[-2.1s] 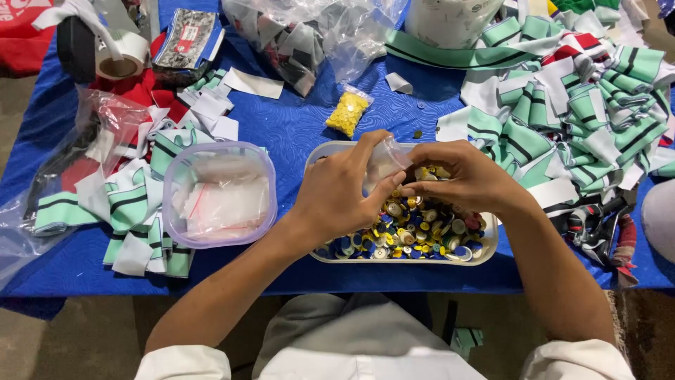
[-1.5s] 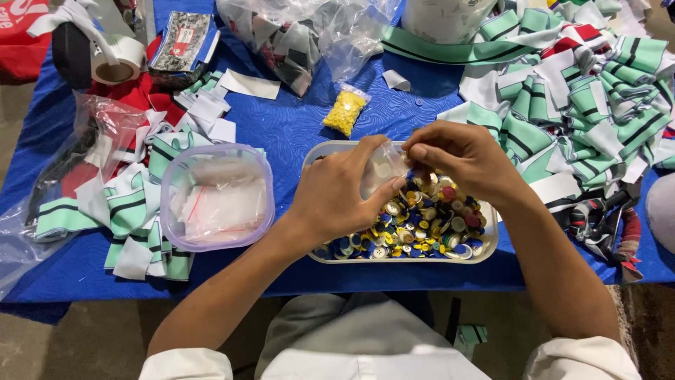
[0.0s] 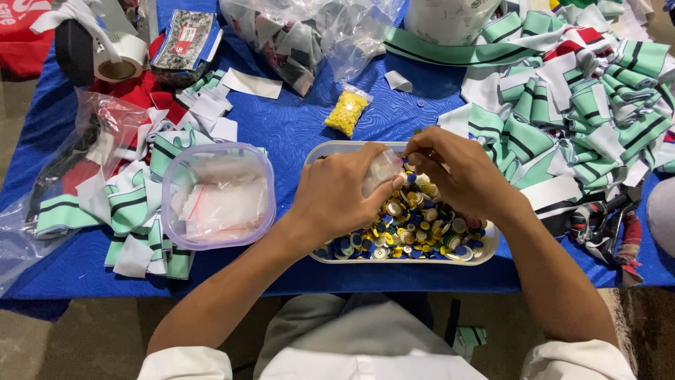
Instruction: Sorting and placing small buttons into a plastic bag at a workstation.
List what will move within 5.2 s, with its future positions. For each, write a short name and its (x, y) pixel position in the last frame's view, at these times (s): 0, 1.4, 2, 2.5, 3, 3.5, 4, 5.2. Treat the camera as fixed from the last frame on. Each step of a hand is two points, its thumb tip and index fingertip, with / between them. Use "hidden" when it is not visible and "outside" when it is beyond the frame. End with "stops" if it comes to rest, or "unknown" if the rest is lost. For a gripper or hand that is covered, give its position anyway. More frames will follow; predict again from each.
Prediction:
small clear zip bag: (382, 171) (394, 146) (390, 147) (395, 155) (394, 166) (387, 169) (392, 183) (392, 175)
left hand: (392, 184)/(382, 150) (381, 179)/(392, 125) (385, 177)/(393, 131) (395, 184)/(405, 139) (407, 190)/(400, 155) (402, 185)/(392, 145) (404, 197)/(406, 161) (410, 194)/(405, 150)
right hand: (417, 157)/(409, 150) (403, 223)/(389, 188) (421, 171)/(400, 165) (422, 181)/(405, 172) (417, 182)/(407, 183) (422, 180)/(407, 173) (426, 175)/(419, 161) (506, 373)/(497, 361)

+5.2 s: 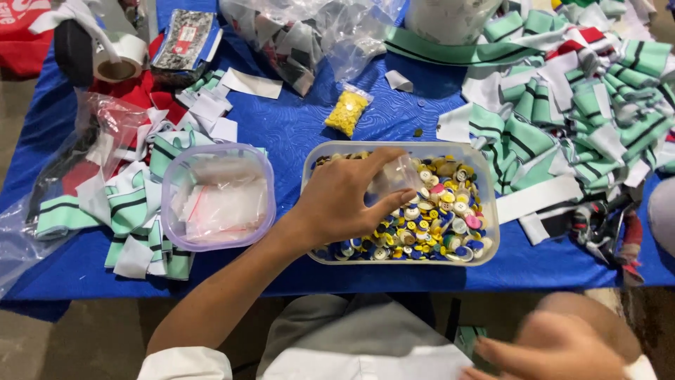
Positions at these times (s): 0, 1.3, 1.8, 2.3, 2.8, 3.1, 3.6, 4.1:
small clear zip bag: (392, 177) (389, 158) (386, 164) (384, 163) (384, 164) (386, 164) (390, 169) (394, 181)
left hand: (411, 197)/(405, 152) (395, 186)/(401, 131) (402, 181)/(398, 148) (400, 178)/(398, 146) (400, 182)/(396, 147) (400, 182)/(398, 146) (401, 185)/(408, 133) (404, 199)/(407, 160)
right hand: (508, 376)/(499, 363) (420, 176)/(405, 176) (427, 170)/(408, 162) (405, 191)/(399, 178) (417, 184)/(404, 178) (417, 180)/(400, 174) (421, 188)/(408, 179) (418, 180)/(409, 167)

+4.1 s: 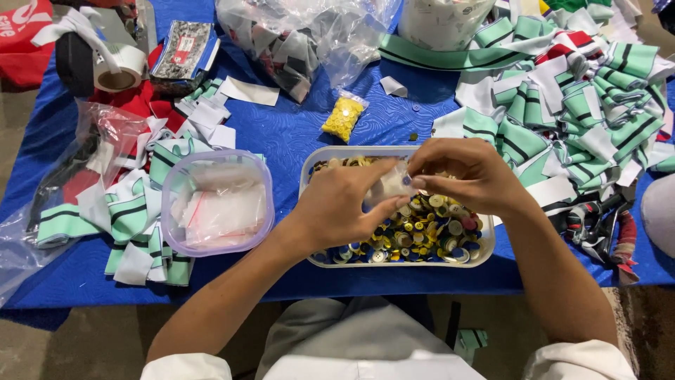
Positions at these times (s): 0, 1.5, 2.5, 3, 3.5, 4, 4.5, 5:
small clear zip bag: (390, 184) (384, 150) (380, 162) (380, 163) (380, 169) (390, 186) (386, 170) (386, 171)
left hand: (400, 201)/(403, 163) (380, 179)/(389, 116) (395, 179)/(392, 139) (394, 180)/(392, 141) (394, 184)/(383, 157) (400, 204)/(402, 170) (399, 185)/(390, 155) (398, 186)/(390, 156)
right hand: (414, 182)/(405, 169) (406, 179)/(395, 170) (403, 205)/(396, 197) (401, 192)/(400, 187) (406, 178)/(398, 178) (413, 176)/(404, 172) (408, 258)/(393, 207) (418, 204)/(388, 189)

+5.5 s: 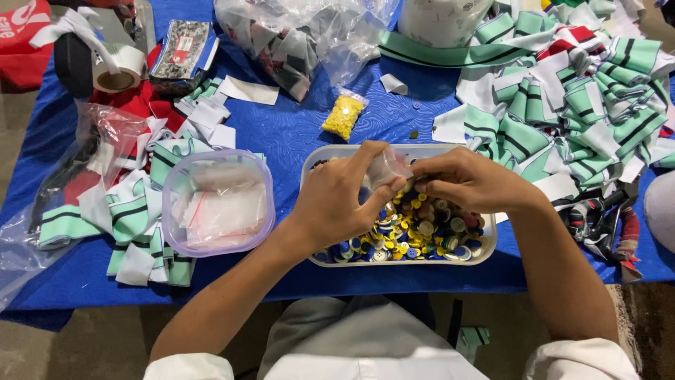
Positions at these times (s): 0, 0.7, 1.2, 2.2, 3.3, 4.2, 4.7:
small clear zip bag: (386, 171) (386, 169) (386, 171) (393, 185) (398, 153) (396, 166) (393, 171)
left hand: (399, 186)/(390, 155) (400, 185)/(391, 154) (400, 186)/(391, 155) (406, 206)/(409, 163) (388, 180)/(391, 129) (389, 188)/(405, 150) (392, 188)/(406, 148)
right hand: (428, 181)/(398, 183) (416, 182)/(392, 165) (423, 184)/(402, 180) (421, 184)/(405, 167) (414, 176)/(403, 165) (431, 161)/(432, 145) (412, 171)/(406, 162)

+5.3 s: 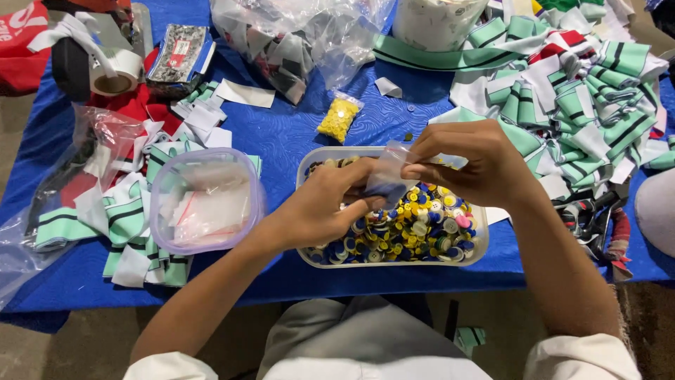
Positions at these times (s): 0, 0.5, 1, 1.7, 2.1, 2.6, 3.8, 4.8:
small clear zip bag: (388, 174) (384, 174) (375, 180) (354, 157) (363, 167) (373, 177) (373, 180) (382, 194)
left hand: (377, 200)/(392, 176) (393, 208)/(386, 149) (388, 203)/(385, 152) (371, 167)/(357, 137) (380, 179)/(368, 147) (380, 190)/(370, 156) (378, 196)/(374, 161) (381, 217)/(388, 178)
right hand: (405, 170)/(402, 173) (420, 179)/(401, 172) (412, 182)/(394, 174) (354, 247)/(347, 221) (394, 220)/(370, 209) (410, 210)/(395, 199) (407, 170)/(412, 184) (411, 180)/(401, 176)

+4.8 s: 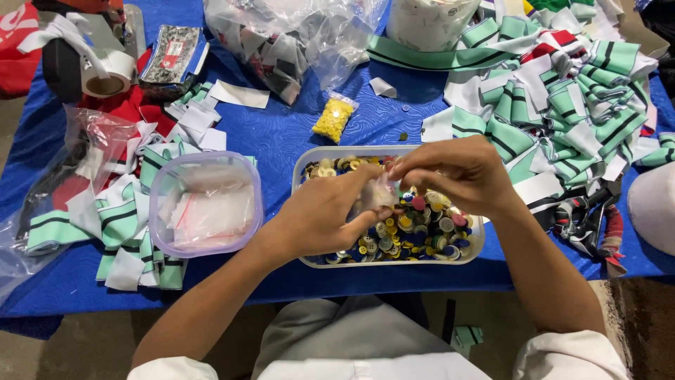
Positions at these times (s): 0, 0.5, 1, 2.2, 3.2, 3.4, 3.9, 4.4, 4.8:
small clear zip bag: (378, 192) (361, 171) (364, 173) (364, 176) (365, 177) (365, 176) (368, 185) (370, 189) (362, 173)
left hand: (377, 215)/(384, 176) (374, 186)/(360, 155) (376, 191)/(362, 158) (374, 192)/(362, 159) (376, 194)/(362, 161) (375, 196)/(363, 161) (377, 199)/(369, 167) (381, 206)/(375, 173) (378, 187)/(363, 153)
right hand: (406, 178)/(396, 174) (380, 222)/(370, 205) (400, 178)/(381, 172) (399, 191)/(381, 185) (404, 167)/(390, 163) (400, 160)/(387, 161) (393, 172)/(385, 169) (397, 178)/(389, 174) (390, 178)/(384, 175)

